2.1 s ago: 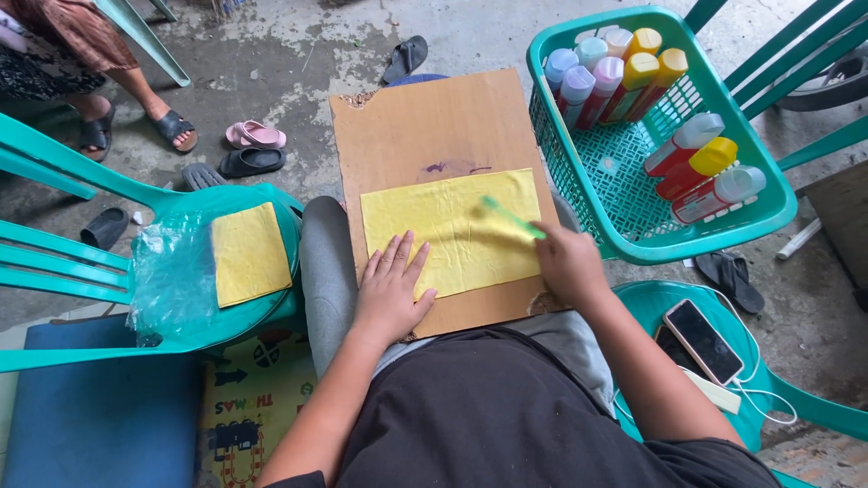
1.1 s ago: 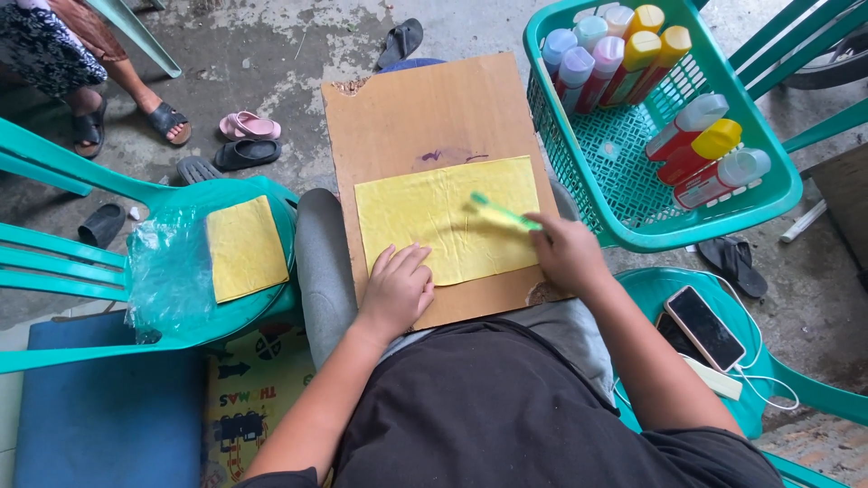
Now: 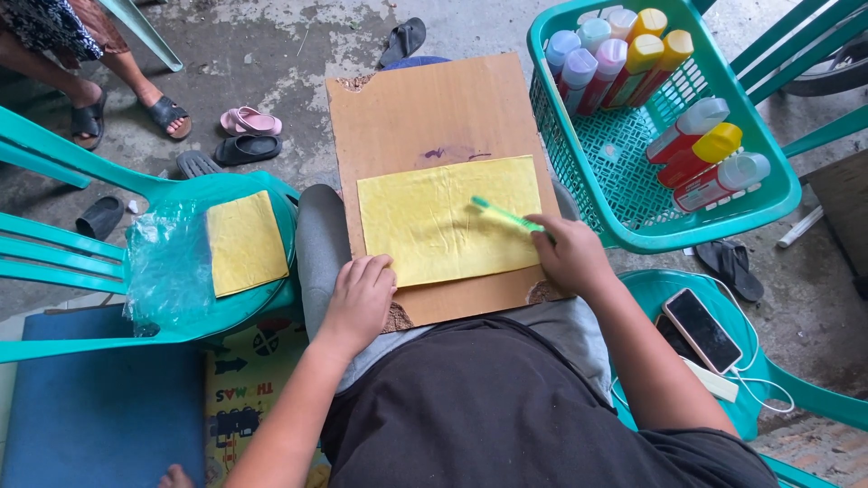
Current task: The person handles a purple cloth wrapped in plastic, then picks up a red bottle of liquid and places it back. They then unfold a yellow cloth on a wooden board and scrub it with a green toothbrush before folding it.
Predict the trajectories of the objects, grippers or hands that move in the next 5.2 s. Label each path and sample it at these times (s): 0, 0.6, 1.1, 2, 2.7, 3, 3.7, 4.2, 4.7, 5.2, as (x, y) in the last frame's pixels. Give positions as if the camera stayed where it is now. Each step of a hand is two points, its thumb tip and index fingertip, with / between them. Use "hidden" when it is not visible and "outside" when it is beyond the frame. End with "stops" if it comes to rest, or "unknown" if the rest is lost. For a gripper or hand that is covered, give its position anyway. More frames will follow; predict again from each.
green toothbrush: (511, 216) (510, 213) (494, 237) (531, 202) (509, 223) (496, 230) (524, 208) (523, 208) (485, 234) (475, 248)
left hand: (395, 287)/(389, 284) (380, 266)/(376, 250) (377, 262)/(373, 239) (372, 255)/(365, 256) (365, 255)/(372, 245) (382, 234)/(365, 221) (361, 181)/(358, 182) (360, 173)/(358, 169) (423, 231)/(402, 182) (429, 258)/(407, 209)
right hand: (535, 234)/(527, 219) (533, 231)/(526, 215) (519, 249)/(509, 235) (548, 225)/(545, 208) (532, 238)/(528, 226) (520, 245)/(514, 230) (545, 226)/(540, 213) (547, 227)/(541, 212) (510, 245)/(503, 232) (497, 258)/(491, 246)

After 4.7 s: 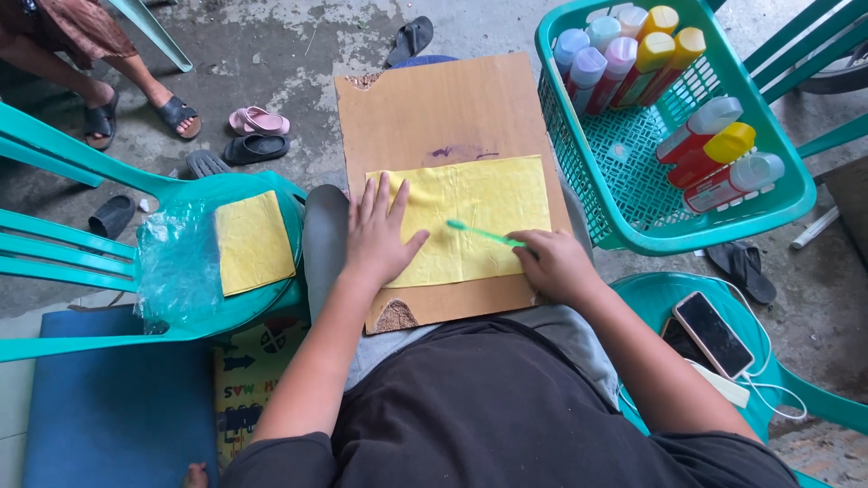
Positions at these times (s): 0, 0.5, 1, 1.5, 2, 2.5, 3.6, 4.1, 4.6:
green toothbrush: (490, 236) (479, 250) (479, 248) (479, 274) (501, 247) (509, 242) (552, 205) (542, 214) (534, 236)
left hand: (427, 233)/(407, 184) (433, 260)/(412, 210) (435, 262)/(409, 212) (434, 266)/(407, 216) (432, 273)/(406, 221) (432, 276)/(406, 223) (423, 281)/(404, 233) unknown
right hand: (515, 248)/(508, 234) (501, 260)/(495, 248) (507, 262)/(496, 247) (506, 287)/(498, 274) (529, 266)/(518, 250) (538, 266)/(528, 248) (577, 227)/(570, 216) (565, 237)/(558, 222) (559, 256)/(552, 241)

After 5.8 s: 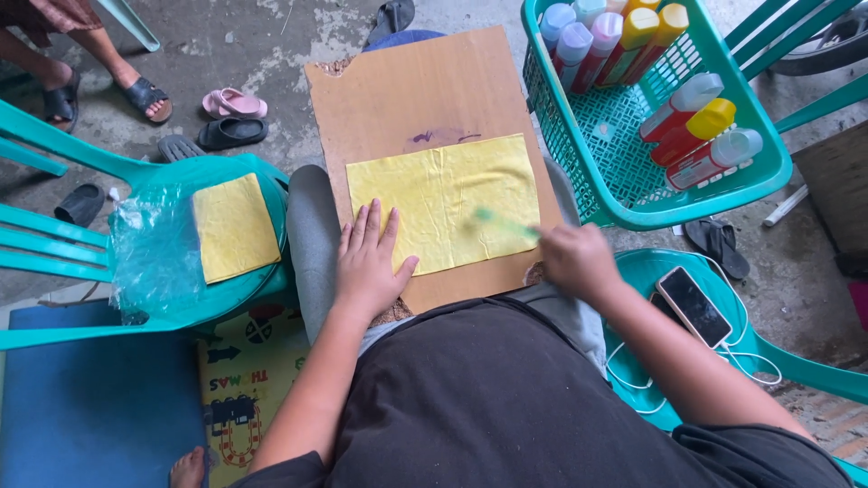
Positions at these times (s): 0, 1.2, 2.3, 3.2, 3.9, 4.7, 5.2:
green toothbrush: (513, 226) (524, 261) (467, 233) (411, 200) (398, 166) (443, 170) (406, 210)
left hand: (418, 261)/(396, 213) (417, 262)/(396, 213) (411, 275)/(376, 227) (411, 282)/(384, 246) (405, 280)/(398, 262) (351, 195)/(353, 162) (379, 258)/(355, 172)
right hand: (542, 245)/(534, 239) (548, 263)/(542, 257) (495, 239)/(495, 234) (435, 209)/(432, 201) (416, 179)/(424, 175) (460, 184)/(465, 181) (430, 215)/(433, 214)

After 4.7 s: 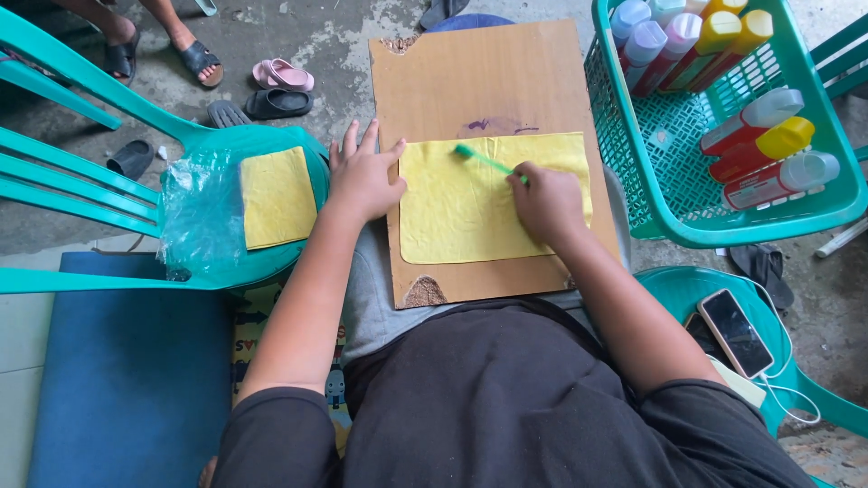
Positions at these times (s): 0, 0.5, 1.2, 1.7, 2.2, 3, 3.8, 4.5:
green toothbrush: (495, 164) (453, 200) (505, 175) (523, 174) (492, 197) (445, 265) (522, 197) (501, 241)
left hand: (401, 180)/(405, 146) (423, 246)/(408, 157) (424, 270)/(407, 187) (429, 293)/(408, 214) (425, 326)/(403, 253) (416, 312)/(405, 274) (412, 303)/(407, 268) (417, 298)/(409, 267)
right hand: (511, 180)/(516, 178) (476, 209)/(479, 208) (523, 190)/(526, 185) (537, 194)/(545, 190) (511, 216)/(515, 211) (471, 272)/(472, 268) (541, 215)/(547, 212) (528, 255)/(530, 249)

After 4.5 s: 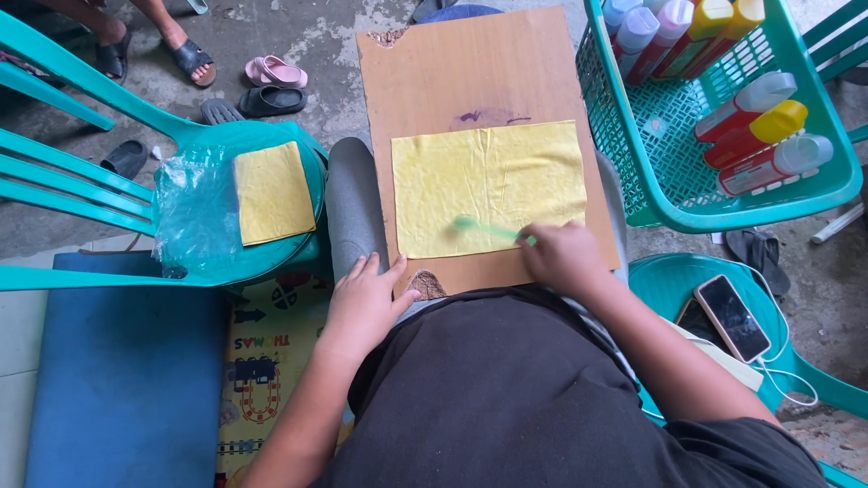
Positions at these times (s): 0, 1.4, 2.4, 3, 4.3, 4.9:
green toothbrush: (496, 230) (436, 227) (409, 134) (470, 40) (501, 46) (501, 46)
yellow cloth: (488, 190) (488, 190) (488, 190) (488, 190) (488, 189) (495, 92)
left hand: (414, 289)/(405, 259) (404, 292)/(403, 262) (406, 273)/(400, 261) (414, 218)/(397, 213) (395, 146)/(391, 144) (372, 63)/(375, 50)
right hand: (524, 244)/(526, 238) (473, 240)/(477, 233) (458, 156)/(457, 152) (509, 70)/(504, 65) (576, 129)/(577, 123) (639, 44)/(638, 43)

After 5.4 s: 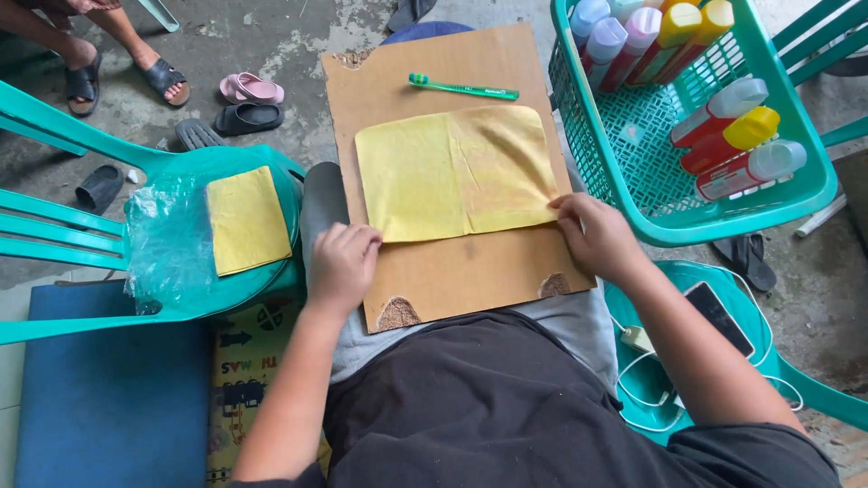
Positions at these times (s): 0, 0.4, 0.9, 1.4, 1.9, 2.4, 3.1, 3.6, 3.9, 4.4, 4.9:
yellow cloth: (458, 175) (455, 179) (450, 179) (459, 181) (462, 172) (463, 176) (455, 182) (463, 246) (455, 183) (442, 174) (442, 176)
left hand: (378, 242)/(379, 244) (375, 247)/(375, 248) (403, 199)/(389, 195) (446, 132)/(441, 117) (453, 114)/(456, 101) (437, 115)/(460, 112) (404, 113)/(416, 115) (374, 213)/(380, 202) (388, 158)/(387, 147) (399, 196)/(388, 174) (395, 223)/(397, 205)
right hand: (560, 218)/(561, 216) (552, 218)/(558, 215) (505, 171)/(521, 165) (522, 147)/(534, 140) (464, 226)/(484, 222) (458, 221)/(477, 220) (518, 216)/(520, 216) (563, 186)/(562, 162) (504, 115)/(499, 96) (487, 165)/(501, 159) (503, 187)/(510, 181)

